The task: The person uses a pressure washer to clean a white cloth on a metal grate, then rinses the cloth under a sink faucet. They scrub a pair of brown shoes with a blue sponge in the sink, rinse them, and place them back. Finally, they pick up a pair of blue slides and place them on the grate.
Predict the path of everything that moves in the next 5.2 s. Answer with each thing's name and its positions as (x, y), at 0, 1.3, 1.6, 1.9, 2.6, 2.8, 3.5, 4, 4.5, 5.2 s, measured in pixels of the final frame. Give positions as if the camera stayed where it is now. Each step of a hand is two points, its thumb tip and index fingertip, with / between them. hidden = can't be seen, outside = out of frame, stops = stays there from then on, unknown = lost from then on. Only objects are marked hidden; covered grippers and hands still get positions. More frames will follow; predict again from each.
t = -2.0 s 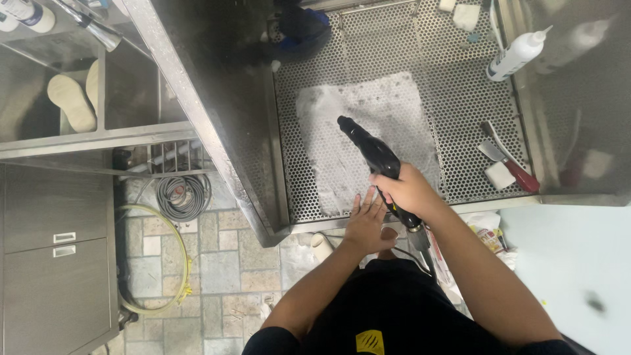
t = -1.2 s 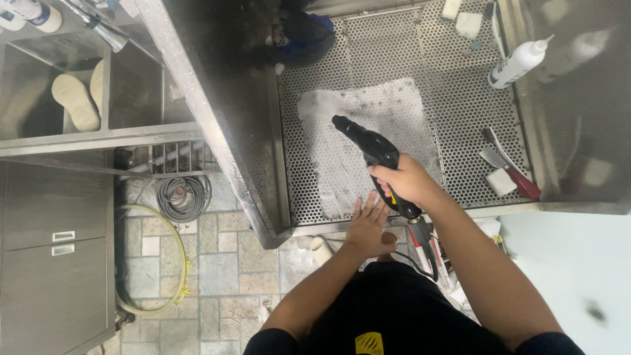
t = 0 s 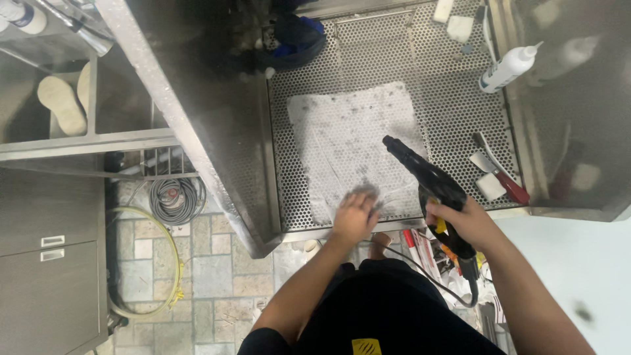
black spray gun: (440, 187) (389, 157) (388, 153) (424, 178) (439, 188) (437, 186) (471, 185) (495, 215) (506, 177) (498, 158)
white cloth: (355, 150) (354, 152) (354, 149) (356, 150) (361, 153) (361, 151) (367, 153) (362, 157) (372, 144) (402, 174)
left hand: (381, 215)/(376, 194) (377, 205)/(375, 171) (378, 203)/(375, 170) (378, 202)/(374, 170) (378, 203)/(372, 172) (378, 203)/(373, 172) (378, 204)/(375, 173) (382, 200)/(377, 178) (348, 126)/(359, 123) (333, 176)/(339, 163)
right hand: (431, 208)/(429, 208) (377, 173)/(383, 183) (379, 171)/(383, 175) (414, 196)/(414, 201) (427, 206)/(431, 213) (426, 206)/(430, 215) (455, 202)/(455, 209) (484, 233)/(481, 238) (490, 189)/(551, 166) (409, 146)/(398, 148)

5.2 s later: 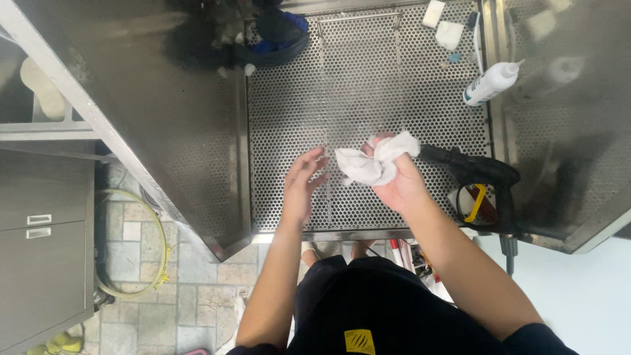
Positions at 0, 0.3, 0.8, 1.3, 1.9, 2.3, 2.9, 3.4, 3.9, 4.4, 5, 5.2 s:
white cloth: (375, 161) (351, 159) (371, 174) (365, 167) (288, 207) (238, 197) (191, 97) (148, 13) outside outside outside outside
left hand: (313, 160)/(323, 149) (336, 143)/(350, 134) (388, 171)/(373, 170) (362, 147)/(356, 153) (230, 248)/(231, 221) (61, 229)/(78, 220) (69, 167)/(82, 163) (4, 45)/(16, 44) outside outside outside outside
right hand: (391, 140)/(381, 141) (348, 182)/(355, 137) (390, 137)/(346, 136) (371, 146)/(331, 156) (294, 189)/(278, 198) (241, 176)/(230, 189) (188, 76)/(188, 83) outside outside outside outside outside

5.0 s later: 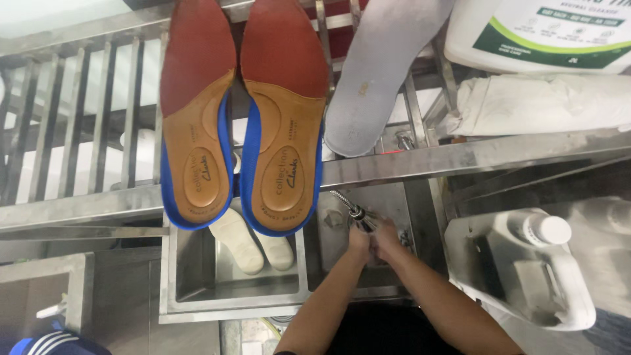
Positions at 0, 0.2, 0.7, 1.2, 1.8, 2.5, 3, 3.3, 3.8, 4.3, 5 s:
left hand: (367, 219)/(371, 219) (372, 226)/(372, 229) (384, 223)/(363, 214) (384, 225)/(378, 208) (356, 213)/(361, 209) (377, 234)/(371, 232) (381, 232)/(368, 214) (374, 241)/(363, 229) (365, 231)/(366, 220) (361, 227)/(362, 222) (355, 227)/(349, 215)
right hand: (374, 213)/(366, 216) (378, 210)/(366, 214) (391, 212)/(372, 210) (389, 210)/(375, 212) (375, 232)/(375, 229) (388, 216)/(378, 221) (379, 221)/(367, 213) (376, 215)/(363, 218) (381, 229)/(377, 223) (380, 231)/(377, 226) (388, 220)/(382, 220)

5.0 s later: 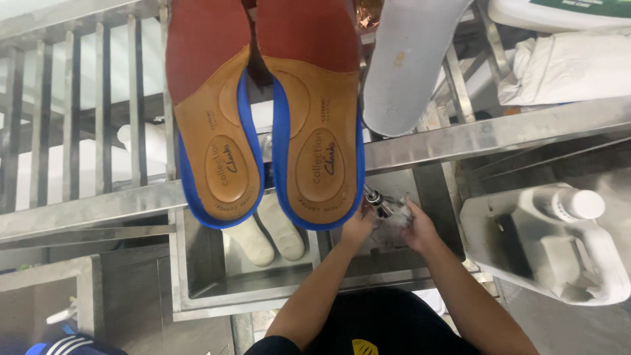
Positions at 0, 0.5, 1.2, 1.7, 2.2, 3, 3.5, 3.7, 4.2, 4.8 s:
white cloth: (393, 219) (390, 218) (389, 215) (386, 212) (376, 219) (388, 222) (398, 207) (398, 205) (432, 198) (453, 200)
left hand: (375, 209)/(368, 196) (371, 210)/(371, 209) (368, 198)/(372, 193) (357, 199)/(356, 191) (362, 220)/(359, 211) (377, 222)/(373, 212) (378, 210)/(374, 200) (353, 200)/(352, 193) (318, 166)/(314, 158) (296, 127)/(312, 116)
right hand: (408, 200)/(401, 200) (400, 199)/(388, 210) (405, 202)/(389, 201) (397, 211)/(399, 199) (400, 201)/(399, 201) (393, 196)/(377, 201) (403, 187)/(394, 185) (404, 185)/(400, 184) (454, 187)/(426, 184) (444, 193)/(443, 196)

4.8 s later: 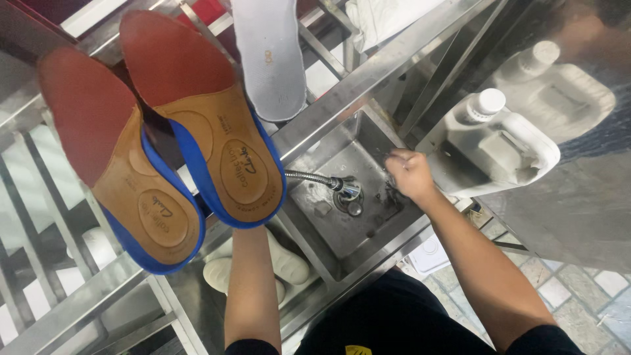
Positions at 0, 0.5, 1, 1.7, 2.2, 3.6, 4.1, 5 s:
white cloth: (399, 163) (403, 116) (332, 49) (348, 23) (387, 185) (414, 58) (351, 64) hidden
brown shoe with cream sole: (288, 264) (288, 264) (288, 264) (288, 264) (288, 264) (288, 264) (288, 264) (206, 298)
left hand: (232, 162)/(243, 146) (261, 195)/(263, 188) (265, 214)/(268, 207) (296, 217)/(293, 210) (369, 195)/(374, 182) (284, 212)/(283, 205) (280, 262)/(267, 258) (296, 254)/(256, 246)
right hand: (389, 161)/(390, 163) (410, 145)/(428, 114) (355, 51)/(333, 43) (392, 34)/(399, 22) (416, 189)/(414, 177) (411, 99)/(472, 51) (413, 175)/(421, 178) (351, 254)/(344, 248)

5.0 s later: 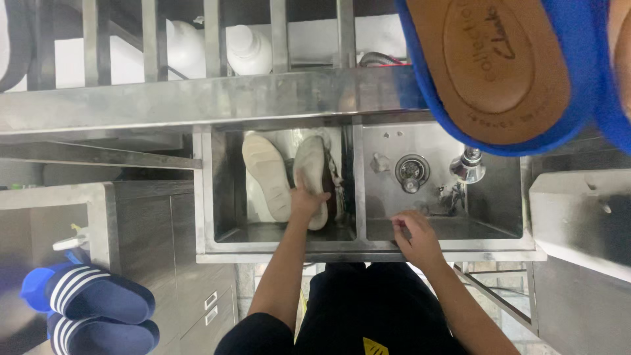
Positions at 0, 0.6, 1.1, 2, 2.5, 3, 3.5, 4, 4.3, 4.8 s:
brown shoe with cream sole: (314, 180) (294, 179) (298, 181) (294, 186) (292, 178) (296, 184) (309, 186) (309, 185) (307, 187) (277, 200)
brown shoe with cream sole: (267, 176) (267, 176) (267, 176) (267, 176) (269, 177) (272, 195) (268, 189) (277, 187) (279, 184) (293, 186)
left hand: (329, 195)/(297, 165) (311, 192)/(282, 179) (315, 187)/(285, 182) (306, 184)/(302, 188) (290, 204)/(251, 181) (287, 200)/(266, 207) (286, 202)/(267, 191) (296, 210)/(287, 193) (296, 207)/(284, 190) (297, 204)/(285, 187)
right hand: (396, 228)/(394, 219) (394, 233)/(392, 222) (382, 234)/(380, 224) (323, 219)/(333, 197) (325, 215)/(332, 209) (327, 214)/(332, 210) (336, 216)/(336, 210) (337, 217)/(338, 211) (333, 220)/(338, 215) (312, 195)/(318, 191)

